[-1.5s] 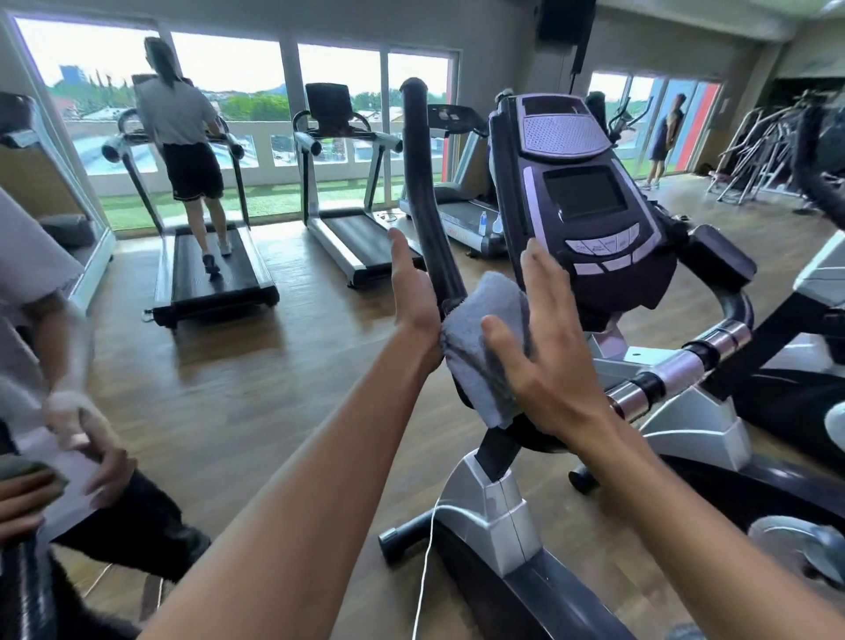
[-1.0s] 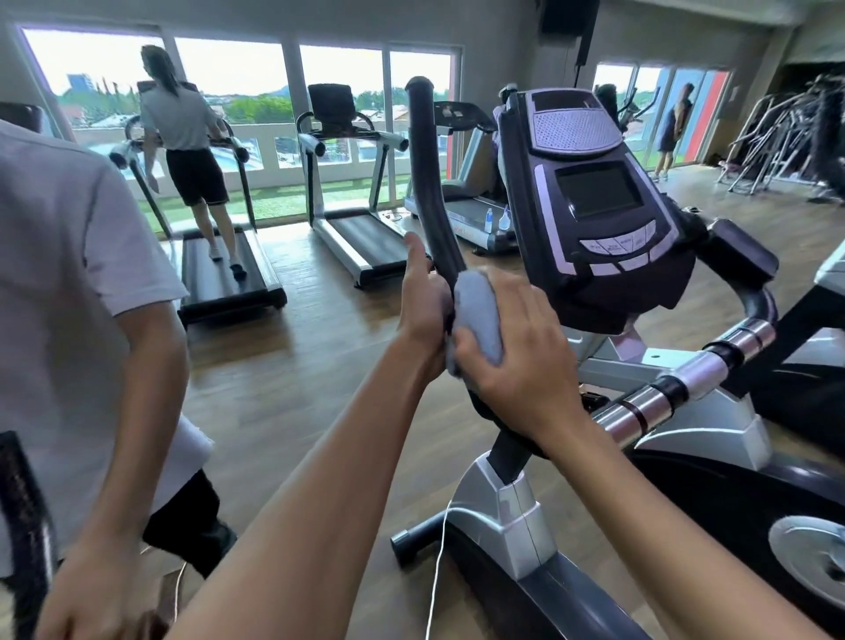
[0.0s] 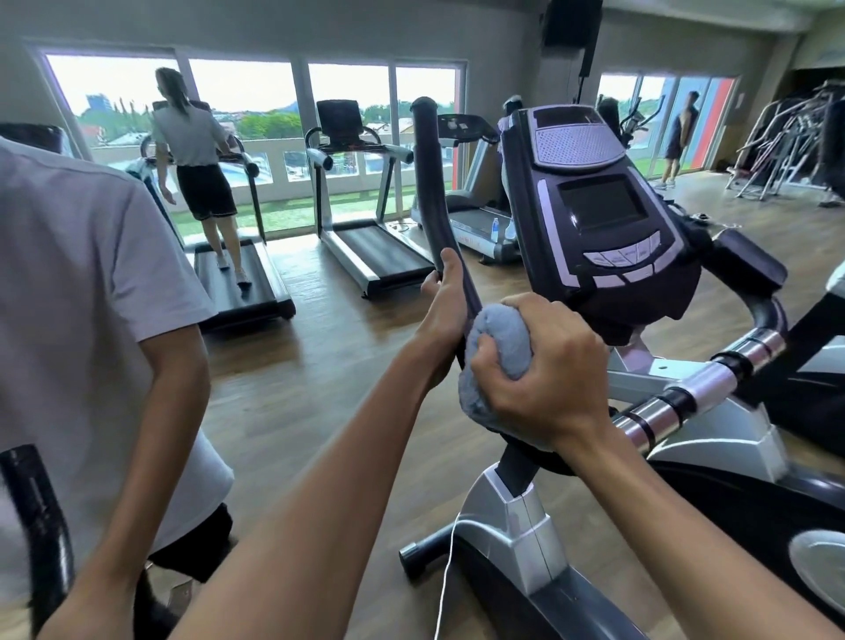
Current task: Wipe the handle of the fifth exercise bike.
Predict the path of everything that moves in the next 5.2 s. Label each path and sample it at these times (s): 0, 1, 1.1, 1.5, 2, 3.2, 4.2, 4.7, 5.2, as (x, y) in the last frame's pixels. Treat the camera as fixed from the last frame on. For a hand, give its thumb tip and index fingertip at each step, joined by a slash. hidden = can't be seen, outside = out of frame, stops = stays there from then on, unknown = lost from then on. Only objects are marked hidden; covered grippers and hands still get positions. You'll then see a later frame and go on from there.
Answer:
light blue cleaning cloth: (496, 356) (483, 358) (484, 358) (474, 350) (543, 386) (618, 409) (617, 425) (696, 360) (681, 379)
left hand: (455, 244)/(466, 284) (438, 250)/(493, 302) (440, 247)/(502, 303) (438, 253)/(488, 307) (475, 244)/(454, 257) (584, 320)/(562, 363) (606, 268)/(520, 229) (692, 382)/(662, 394) (639, 395)/(638, 410)
right hand: (483, 334)/(498, 322) (470, 373)/(489, 305) (474, 369)/(487, 305) (488, 328)/(488, 293) (545, 376)/(544, 357) (626, 386)/(616, 395) (619, 422)/(608, 408) (697, 342)/(700, 356) (686, 364)/(673, 363)

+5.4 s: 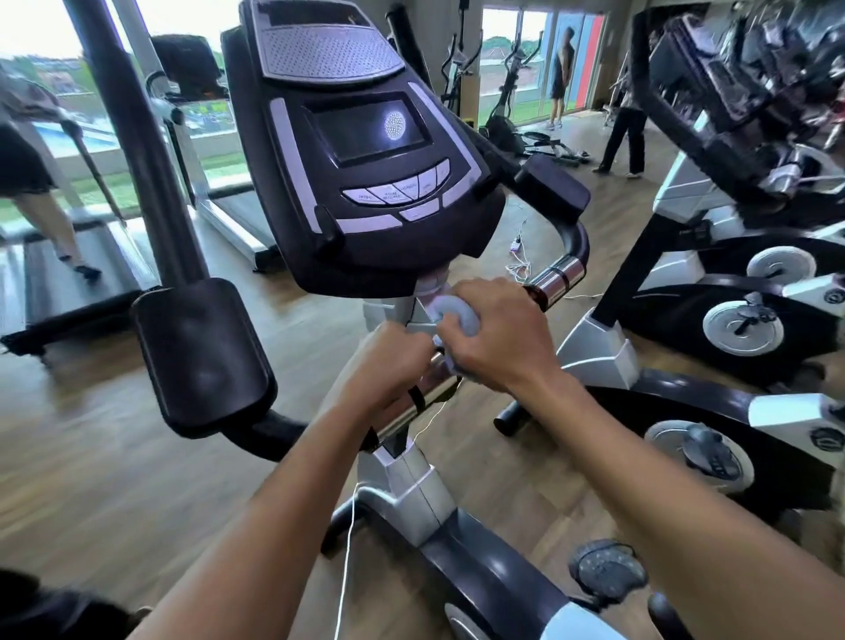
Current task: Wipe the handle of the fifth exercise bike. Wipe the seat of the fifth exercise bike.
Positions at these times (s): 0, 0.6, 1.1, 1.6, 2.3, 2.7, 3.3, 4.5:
light blue cleaning cloth: (453, 323) (486, 305) (402, 356) (349, 406) (440, 445) outside outside outside
left hand: (420, 346)/(424, 358) (406, 324)/(409, 332) (320, 306)/(302, 329) (300, 291)/(300, 322) (295, 275)/(296, 334) (583, 577)/(568, 587) outside outside
right hand: (448, 310)/(453, 312) (486, 272)/(486, 281) (384, 330)/(411, 336) (336, 391)/(350, 383) (487, 363)/(454, 425) outside outside outside

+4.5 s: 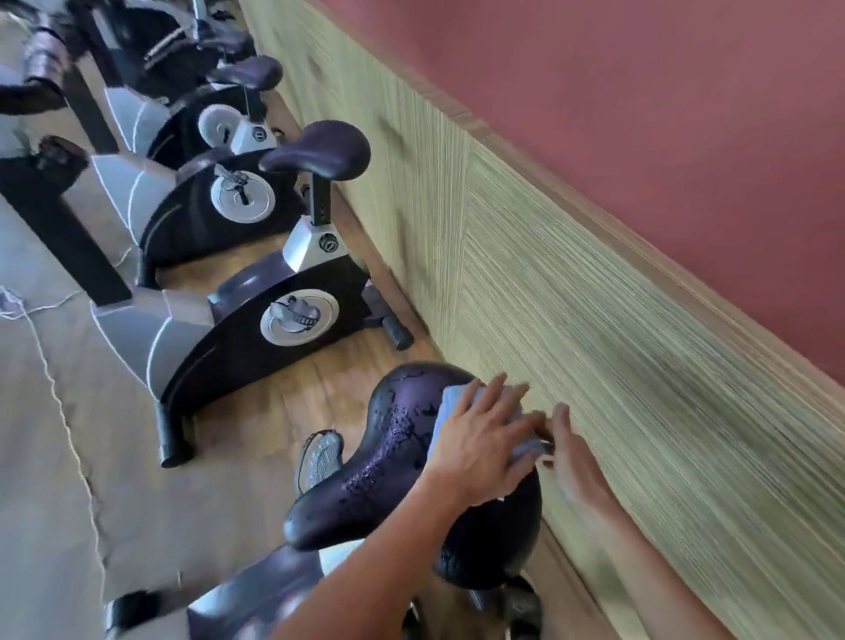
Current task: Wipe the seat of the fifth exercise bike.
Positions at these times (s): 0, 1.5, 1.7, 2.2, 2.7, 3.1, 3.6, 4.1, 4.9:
light blue cleaning cloth: (469, 425) (418, 454) (402, 385) (418, 369) (444, 398) (441, 388) (420, 387) (437, 396) (319, 493)
left hand: (536, 451)/(538, 415) (467, 456)/(446, 422) (438, 381)/(411, 356) (454, 367)/(424, 348) (490, 406)/(465, 365) (477, 369)/(466, 366) (453, 369)/(439, 357) (486, 404)/(480, 389) (358, 467)/(357, 453)
right hand: (560, 401)/(514, 415) (483, 337)/(447, 361) (484, 339)/(446, 362) (509, 337)/(473, 349) (509, 341)/(470, 368) (523, 361)/(478, 370) (522, 363)/(483, 373) (522, 367)/(485, 375) (436, 361)/(426, 368)

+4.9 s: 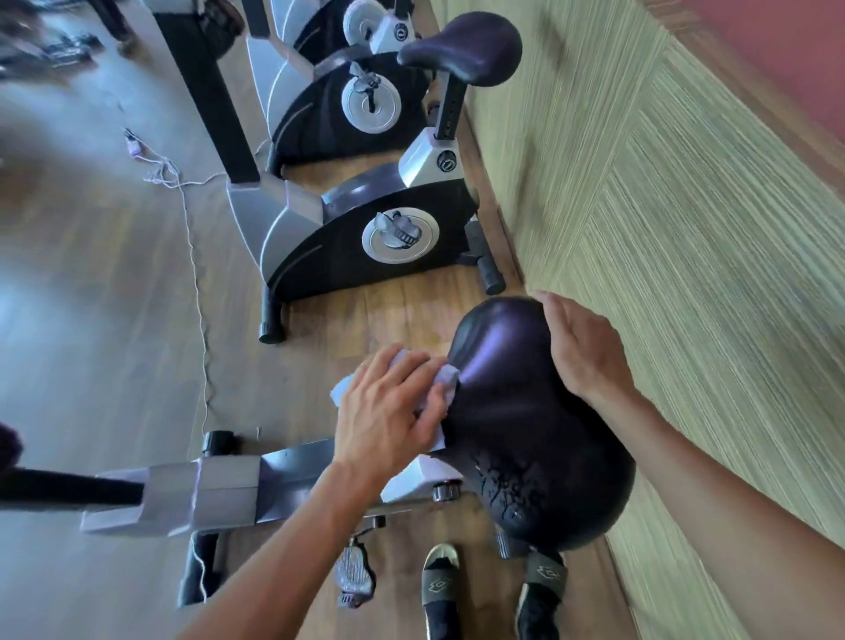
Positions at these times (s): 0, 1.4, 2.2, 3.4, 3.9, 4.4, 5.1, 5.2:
light blue cleaning cloth: (393, 391) (470, 319) (502, 304) (410, 380) (402, 405) (577, 415) (586, 358) (597, 352)
left hand: (438, 379)/(439, 365) (483, 305)/(480, 267) (513, 292)/(527, 277) (412, 381)/(423, 363) (432, 416)/(445, 378) (655, 462)/(657, 432) (643, 369)/(634, 365) (666, 384)/(643, 390)
right hand: (551, 292)/(532, 301) (539, 311)/(538, 272) (522, 300)/(567, 260) (531, 306)/(548, 269) (578, 303)/(560, 290) (774, 374)/(717, 340) (793, 416)/(718, 387) (804, 414)/(724, 382)

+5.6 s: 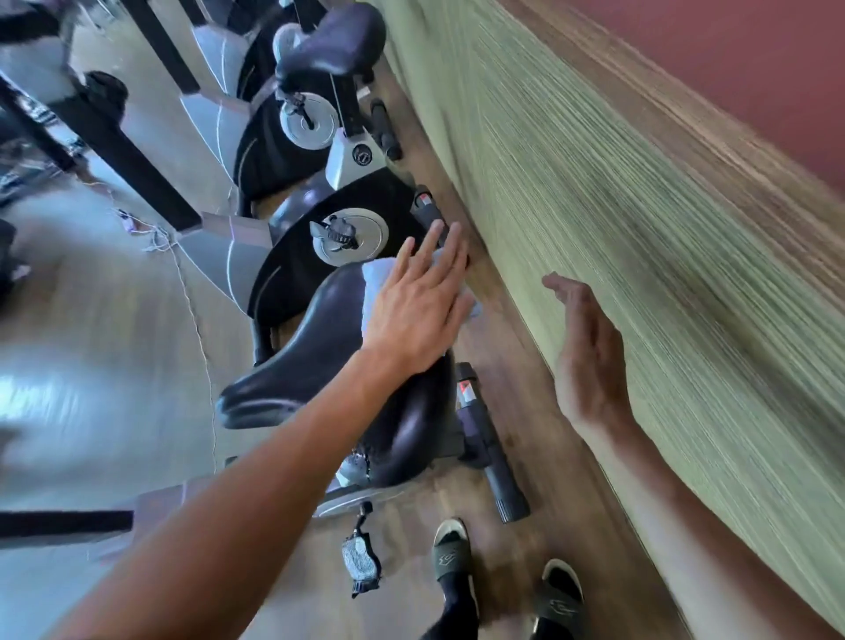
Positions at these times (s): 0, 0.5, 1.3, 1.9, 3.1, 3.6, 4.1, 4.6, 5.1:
light blue cleaning cloth: (403, 293) (428, 305) (414, 272) (425, 354) (285, 414) (335, 463) (323, 440) (266, 389) (252, 369)
left hand: (469, 287)/(457, 240) (473, 326)/(485, 298) (461, 290)/(458, 299) (470, 380)/(489, 349) (315, 419)/(304, 381) (366, 478)/(348, 428) (353, 459)/(347, 409) (308, 394)/(313, 360) (278, 364)/(285, 338)
right hand: (585, 293)/(540, 278) (538, 270)/(514, 246) (579, 283)/(545, 257) (519, 295)/(490, 275) (371, 297)/(364, 288) (374, 299)/(360, 289) (362, 309)/(355, 300) (369, 305)/(359, 299) (383, 290)/(376, 286)

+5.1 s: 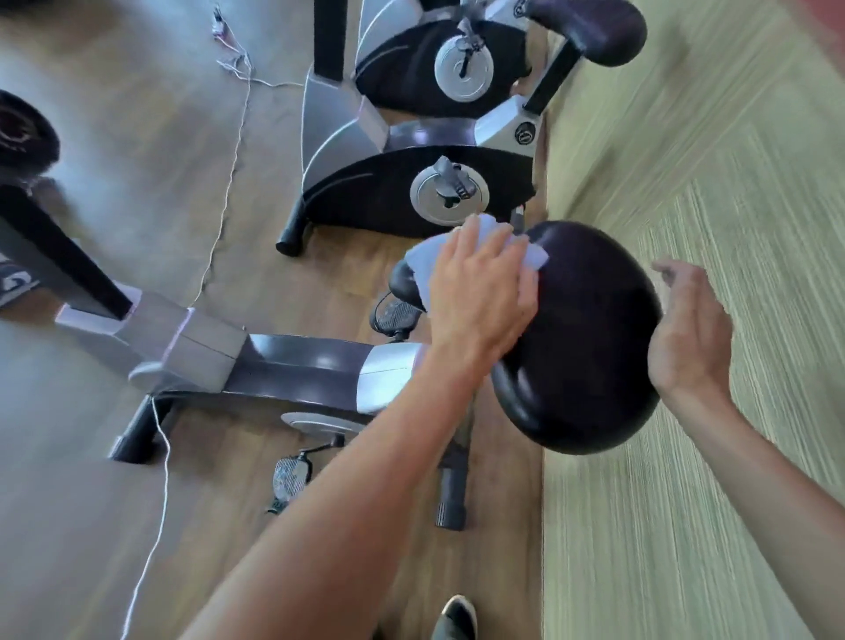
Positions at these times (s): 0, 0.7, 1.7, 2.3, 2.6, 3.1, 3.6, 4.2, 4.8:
light blue cleaning cloth: (469, 257) (600, 316) (640, 288) (579, 228) (543, 328) (412, 258) (452, 277) (523, 460) (420, 416)
left hand: (521, 271)/(515, 250) (634, 364)/(663, 342) (699, 357)/(670, 363) (621, 242)/(627, 239) (583, 390)/(627, 369) (473, 241)/(470, 246) (505, 314)/(526, 291) (588, 494)/(594, 495) (406, 344)/(435, 358)
right hand: (693, 274)/(650, 264) (742, 297)/(688, 277) (827, 289)/(751, 273) (813, 250)/(728, 242) (776, 242)/(696, 236) (817, 280)/(723, 259) (693, 310)/(641, 291) outside/(740, 326) (514, 407)/(515, 362)

